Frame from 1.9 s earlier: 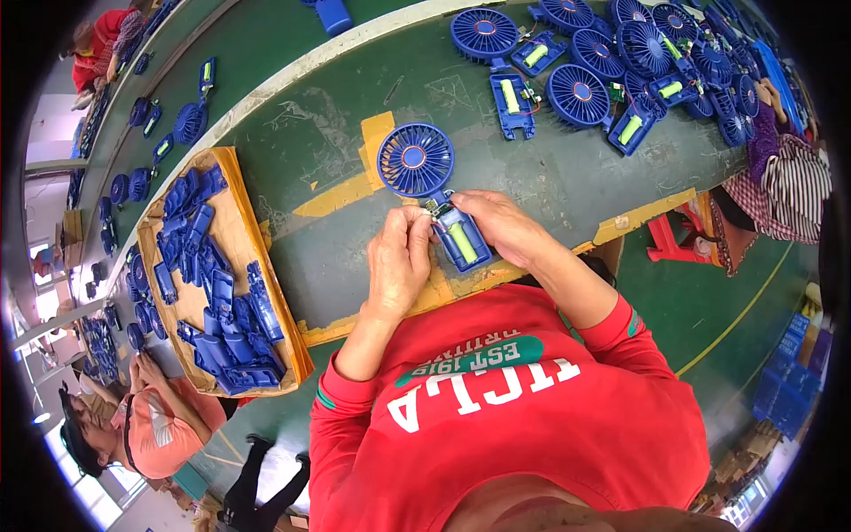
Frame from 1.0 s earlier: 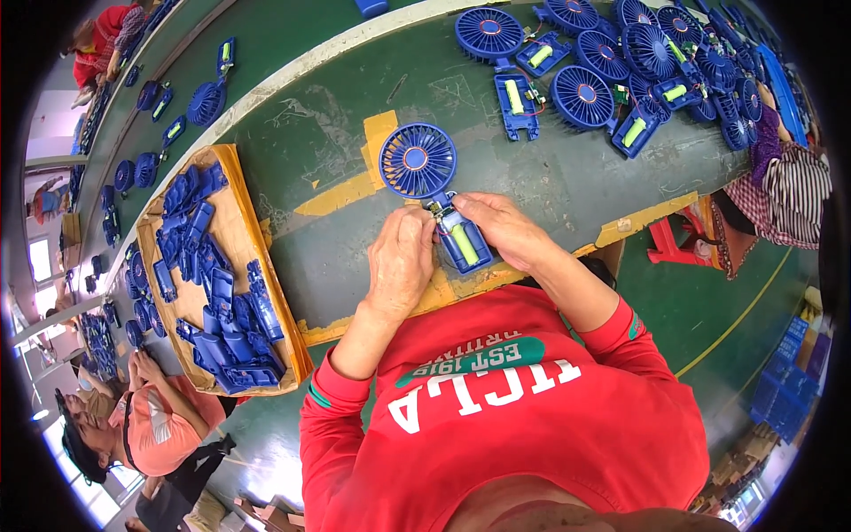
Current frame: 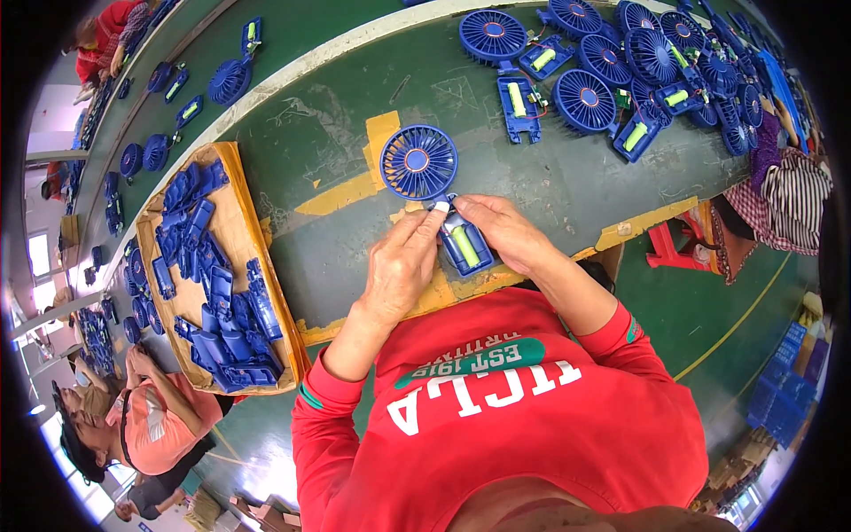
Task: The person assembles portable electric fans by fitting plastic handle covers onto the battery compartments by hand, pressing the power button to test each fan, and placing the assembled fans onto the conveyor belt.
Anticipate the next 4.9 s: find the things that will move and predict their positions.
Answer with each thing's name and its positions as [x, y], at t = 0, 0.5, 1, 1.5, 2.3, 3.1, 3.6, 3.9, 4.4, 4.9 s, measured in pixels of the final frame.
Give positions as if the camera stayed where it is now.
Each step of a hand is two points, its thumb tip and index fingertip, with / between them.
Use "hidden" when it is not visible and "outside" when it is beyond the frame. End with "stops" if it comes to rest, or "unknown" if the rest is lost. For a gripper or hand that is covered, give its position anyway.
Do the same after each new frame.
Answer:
blue handheld fan: [436, 197] [434, 198] [436, 192] [432, 196] [429, 195] [433, 192] [431, 194] [449, 180] [438, 189] [441, 181]
left hand: [430, 232]/[439, 209] [433, 241]/[443, 211] [437, 237]/[447, 205] [448, 221]/[441, 224] [439, 222]/[443, 198] [440, 236]/[437, 226] [444, 248]/[441, 239] [299, 218]/[289, 206] [194, 196]/[189, 181] [229, 193]/[210, 167]
right hand: [458, 201]/[438, 209] [450, 231]/[434, 214] [449, 229]/[435, 213] [448, 231]/[437, 221] [446, 217]/[430, 209] [441, 196]/[434, 200] [442, 198]/[435, 202] [454, 187]/[447, 193] [446, 192]/[438, 199] [447, 188]/[439, 193]

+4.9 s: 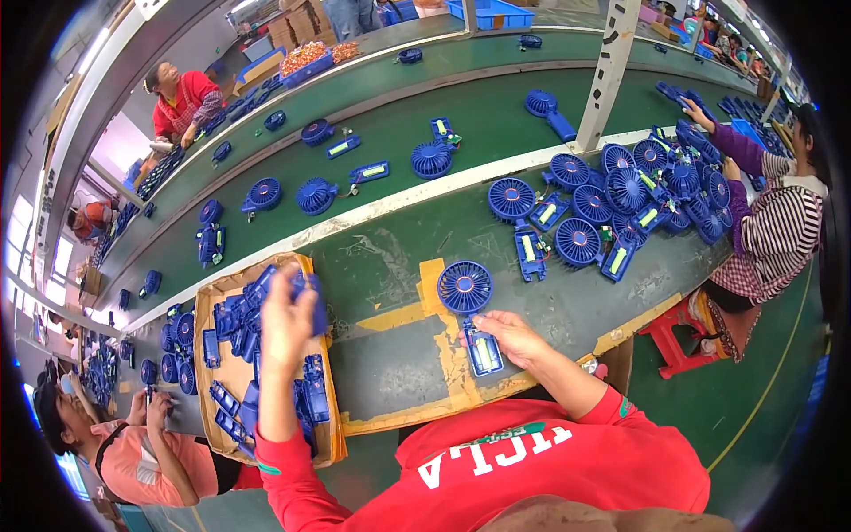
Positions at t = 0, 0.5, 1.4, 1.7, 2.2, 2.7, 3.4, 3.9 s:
blue plastic handle cover: [308, 301] [422, 360] [414, 364] stops
left hand: [305, 300]/[293, 275] [430, 362]/[422, 331] [421, 385]/[394, 357] [419, 386]/[394, 361] [417, 387]/[395, 367] stops

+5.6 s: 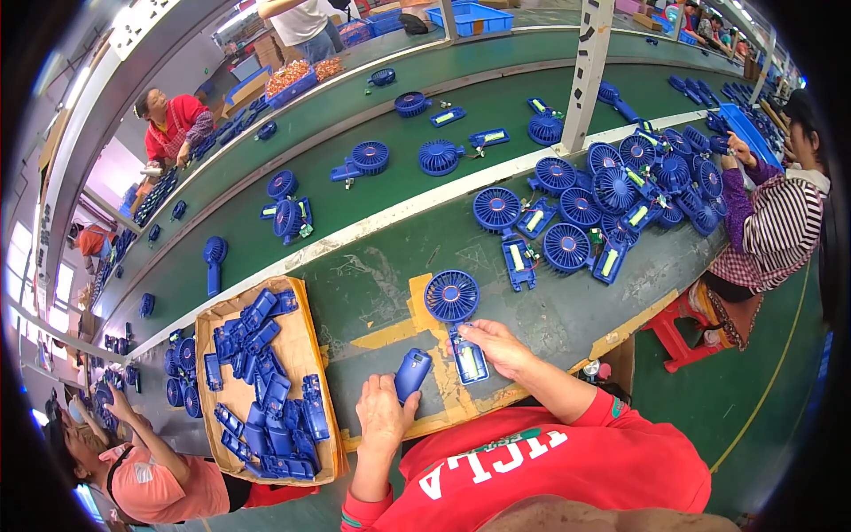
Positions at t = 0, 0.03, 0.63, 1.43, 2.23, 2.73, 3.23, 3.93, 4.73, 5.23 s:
blue plastic handle cover: [412, 375] [412, 375] [412, 375] [412, 374] [409, 373] [410, 378] [413, 370] [453, 363] stops

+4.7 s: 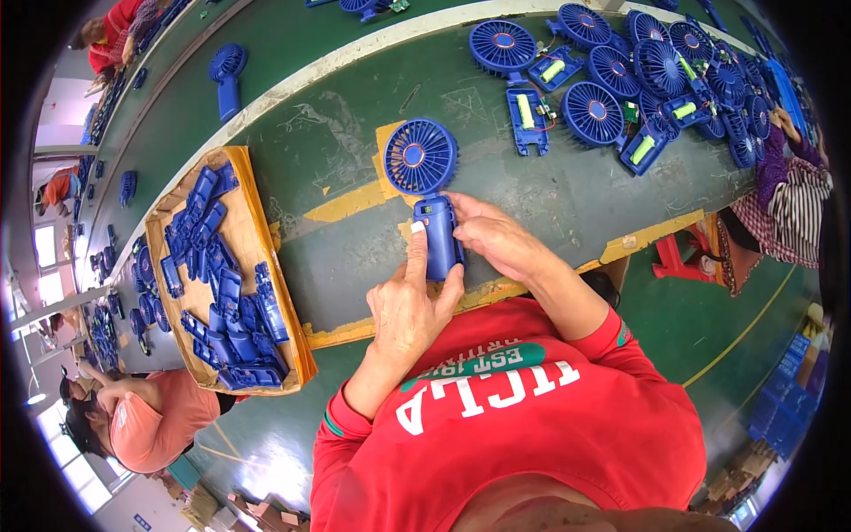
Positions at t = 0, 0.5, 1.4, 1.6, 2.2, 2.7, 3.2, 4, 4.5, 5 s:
blue handheld fan: [429, 194] [427, 197] [453, 197] [454, 201] [399, 133] [212, 76] [259, 36] stops
blue plastic handle cover: [437, 238] [435, 241] [441, 254] [443, 259] [382, 183] [370, 88] [363, 10] stops
blue handheld fan: [283, 12] [283, 12] [283, 12] [283, 12] [283, 12] [283, 12] [283, 12] outside [399, 74] [393, 188]
left hand: [454, 274]/[413, 230] [457, 275]/[416, 228] [461, 262]/[449, 249] [462, 265]/[449, 252] [394, 187]/[397, 190] [230, 94]/[218, 100] outside outside [402, 144]/[388, 115] [381, 192]/[350, 162]
right hand: [458, 233]/[426, 201] [449, 231]/[424, 203] [450, 233]/[435, 208] [449, 234]/[436, 209] [432, 200]/[421, 188] [284, 317]/[287, 292] [344, 359]/[355, 343] [380, 230]/[380, 237] [421, 141]/[407, 136] [421, 221]/[410, 226]

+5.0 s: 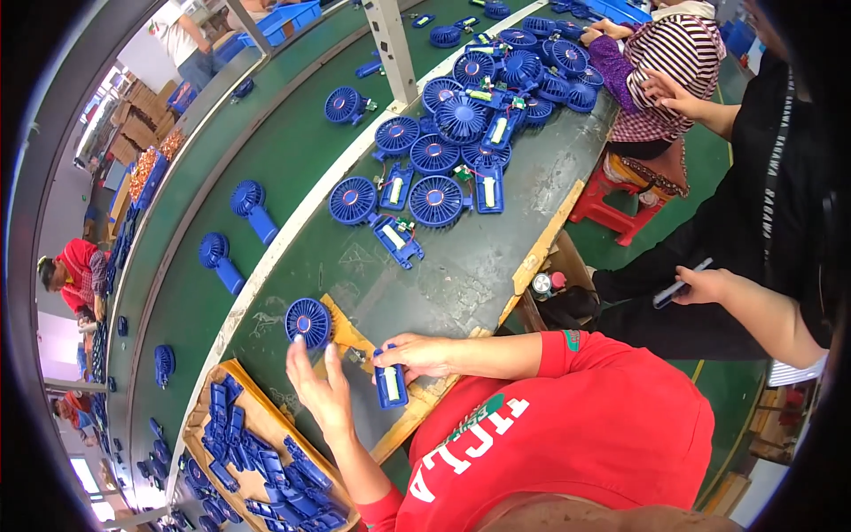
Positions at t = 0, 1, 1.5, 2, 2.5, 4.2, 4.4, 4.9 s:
blue handheld fan: [338, 344] [361, 364] [353, 364] [340, 348] [338, 347] [373, 336] [373, 331] [376, 317]
left hand: [333, 351]/[304, 341] [295, 356]/[327, 332] [296, 376]/[308, 349] [325, 328]/[329, 313] [316, 336]/[326, 323] [334, 326]/[335, 318] [333, 325]/[335, 316] [373, 353]/[347, 336]
right hand: [373, 356]/[372, 363] [378, 355]/[380, 369] [381, 344]/[385, 363] [390, 347]/[395, 351] [396, 315]/[391, 313] [385, 346]/[390, 358] [382, 346]/[387, 358] [380, 327]/[380, 340]

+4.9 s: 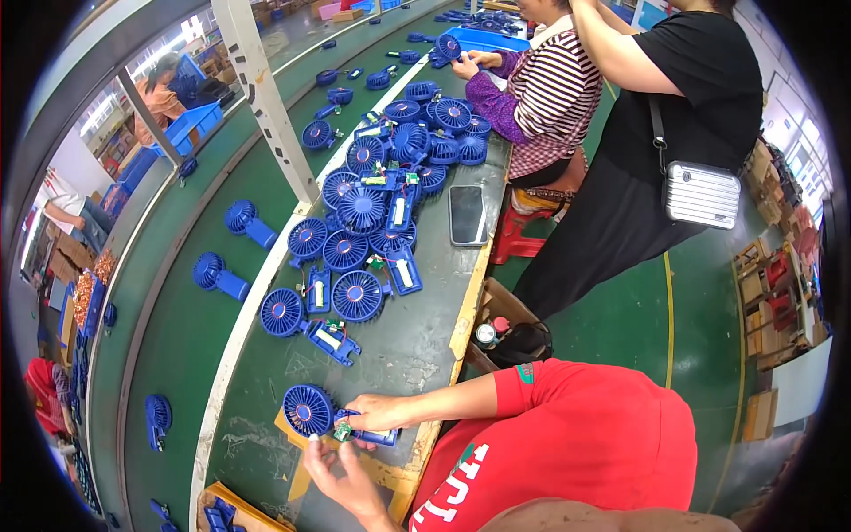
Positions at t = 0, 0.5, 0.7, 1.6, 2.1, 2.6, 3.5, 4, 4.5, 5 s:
left hand: [343, 448]/[314, 439] [346, 440]/[332, 433] [344, 441]/[333, 434] [338, 441]/[336, 443] [336, 447]/[336, 449] [341, 436]/[340, 437] [349, 433]/[345, 438] [356, 439]/[344, 421] [358, 438]/[347, 418] [344, 433]/[331, 427]
right hand: [343, 423]/[346, 434] [334, 421]/[345, 434] [333, 419]/[344, 429] [336, 418]/[340, 423] [340, 423]/[341, 428] [343, 401]/[345, 417] [348, 407]/[346, 416] [357, 421]/[344, 423] [361, 429]/[345, 426] [344, 414]/[348, 422]

